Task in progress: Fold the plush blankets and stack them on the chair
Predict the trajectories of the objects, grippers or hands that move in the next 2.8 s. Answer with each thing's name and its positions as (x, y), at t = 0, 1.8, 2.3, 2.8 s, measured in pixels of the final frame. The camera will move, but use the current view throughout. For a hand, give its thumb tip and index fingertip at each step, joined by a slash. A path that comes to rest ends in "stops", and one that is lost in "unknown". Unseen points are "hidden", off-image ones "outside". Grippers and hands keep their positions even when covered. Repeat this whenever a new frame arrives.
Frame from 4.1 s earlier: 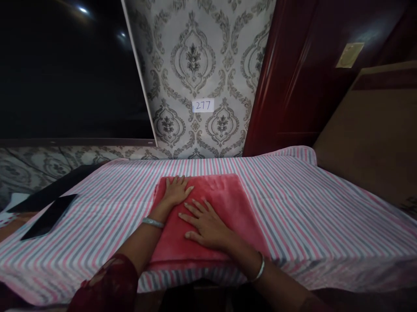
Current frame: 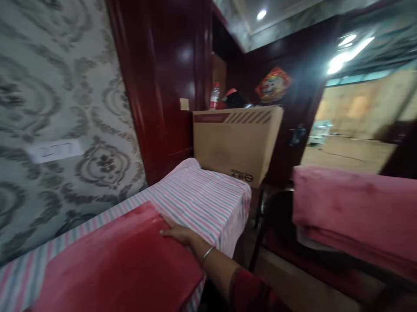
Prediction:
folded coral-red plush blanket: (117, 267) (392, 184) stops
right hand: (155, 236)/(158, 216) outside unknown

